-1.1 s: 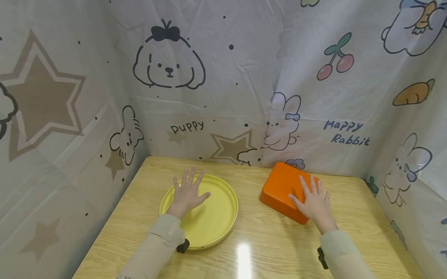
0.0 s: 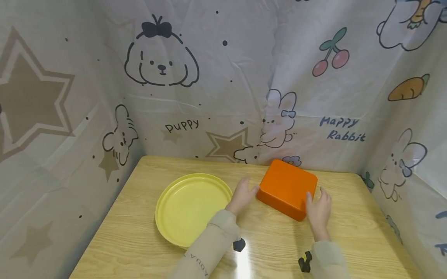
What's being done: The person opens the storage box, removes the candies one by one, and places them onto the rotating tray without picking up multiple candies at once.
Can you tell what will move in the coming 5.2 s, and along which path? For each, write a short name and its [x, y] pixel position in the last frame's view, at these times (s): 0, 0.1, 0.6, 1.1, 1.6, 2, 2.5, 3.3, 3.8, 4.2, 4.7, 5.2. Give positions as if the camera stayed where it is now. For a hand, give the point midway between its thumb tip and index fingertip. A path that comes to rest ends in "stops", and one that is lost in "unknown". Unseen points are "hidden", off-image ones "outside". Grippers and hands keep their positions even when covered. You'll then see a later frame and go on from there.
orange square box lid: [288, 184] [288, 184] [289, 184] [288, 185] [286, 186] [284, 189] [281, 191] [278, 198] [276, 202] [274, 205] stops
orange square storage box: [280, 207] [280, 207] [281, 207] [281, 208] [280, 211] [279, 213] [279, 218] [277, 226] [276, 231] [275, 236] [275, 239] [274, 240]
left hand: [248, 178] [250, 180] [255, 181] [257, 183] [255, 187] [253, 191] [251, 197] [248, 208] [247, 215] [246, 220] [246, 223] [246, 224]
right hand: [307, 188] [306, 191] [302, 199] [301, 199] [300, 201] [300, 202] [298, 204] [296, 209] [295, 212] [295, 215] stops

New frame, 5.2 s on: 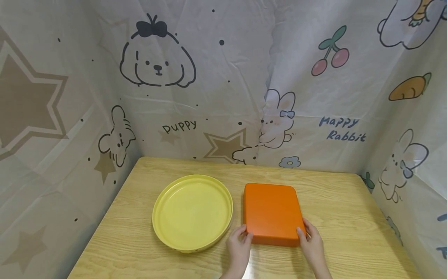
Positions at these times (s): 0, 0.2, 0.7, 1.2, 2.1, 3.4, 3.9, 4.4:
left hand: [245, 226] [244, 225] [242, 212] [243, 194] [245, 192] stops
right hand: [294, 219] [293, 218] [294, 209] [290, 194] stops

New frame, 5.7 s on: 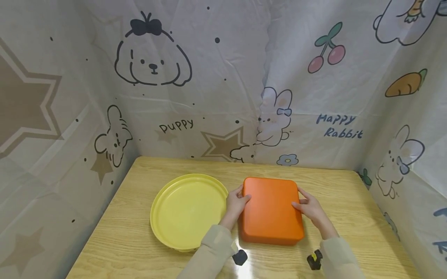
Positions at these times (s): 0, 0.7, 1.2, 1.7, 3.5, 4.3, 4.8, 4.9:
orange square box lid: [272, 207] [282, 210] [307, 220] [327, 234] [336, 252] stops
left hand: [241, 188] [250, 189] [272, 197] [288, 208] [305, 250] [304, 253] [314, 248] [315, 242]
right hand: [287, 194] [298, 197] [323, 208] [341, 221] unknown

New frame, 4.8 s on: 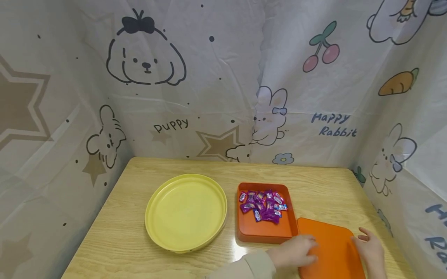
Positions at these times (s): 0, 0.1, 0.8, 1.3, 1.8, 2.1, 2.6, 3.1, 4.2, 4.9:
purple wrapped candy: hidden hidden hidden hidden hidden hidden hidden [273, 189] [206, 178] [194, 186]
left hand: [310, 247] [310, 240] [274, 205] [270, 209] [268, 212] [267, 213] [270, 208] [267, 195] [205, 181] [190, 193]
right hand: [344, 227] [343, 225] [301, 218] [290, 222] stops

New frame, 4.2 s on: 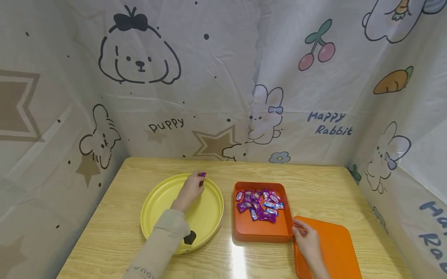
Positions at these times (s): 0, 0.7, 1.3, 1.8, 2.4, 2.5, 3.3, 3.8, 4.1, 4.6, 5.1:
purple wrapped candy: [202, 178] [191, 186] [190, 187] [189, 188] stops
purple wrapped candy: [268, 217] [268, 217] [268, 217] [268, 217] [268, 217] [268, 217] [268, 217] [271, 219] [272, 219] [274, 215] [272, 198]
left hand: [201, 181] [186, 193] [188, 191] [200, 177] [244, 181] [250, 185] [267, 212] [268, 216] [268, 216] [269, 214] [263, 196]

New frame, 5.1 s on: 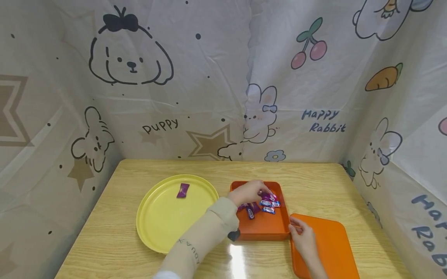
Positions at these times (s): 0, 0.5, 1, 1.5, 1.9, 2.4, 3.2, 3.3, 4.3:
purple wrapped candy: [267, 197] [233, 179] [192, 178] [172, 189] [172, 192] [172, 192] [168, 194] stops
left hand: [259, 195] [230, 179] [191, 177] [172, 188] [169, 191] [169, 191] [209, 173] [216, 173] [255, 189]

